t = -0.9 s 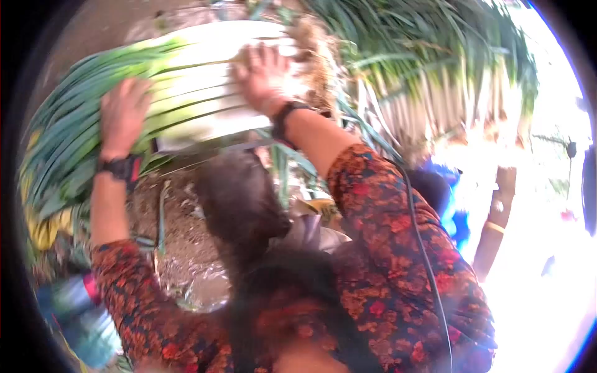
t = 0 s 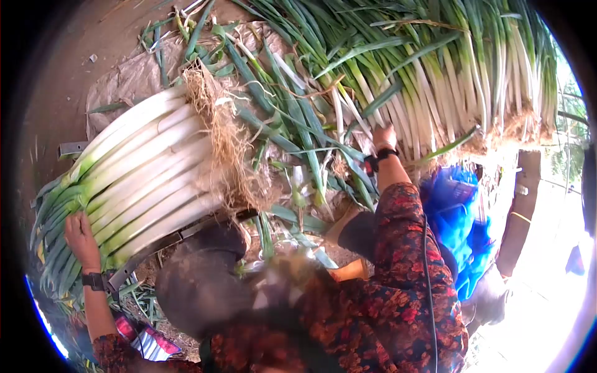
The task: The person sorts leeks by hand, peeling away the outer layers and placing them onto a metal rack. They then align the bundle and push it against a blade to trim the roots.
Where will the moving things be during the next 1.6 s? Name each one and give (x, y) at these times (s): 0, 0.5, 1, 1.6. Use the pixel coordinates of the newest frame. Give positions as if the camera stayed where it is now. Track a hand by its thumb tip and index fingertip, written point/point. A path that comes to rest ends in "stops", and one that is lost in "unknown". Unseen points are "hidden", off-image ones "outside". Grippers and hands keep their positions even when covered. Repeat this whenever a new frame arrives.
single leek with white stalk and green leaves: (366, 93) (308, 107) (316, 141) (61, 223)
left hand: (82, 216)/(81, 216) (83, 217)/(80, 214) (82, 222)/(79, 214) (82, 235)/(79, 232)
right hand: (374, 124)/(384, 121) (313, 165)/(311, 160) (310, 150)/(308, 158) (80, 222)/(71, 205)

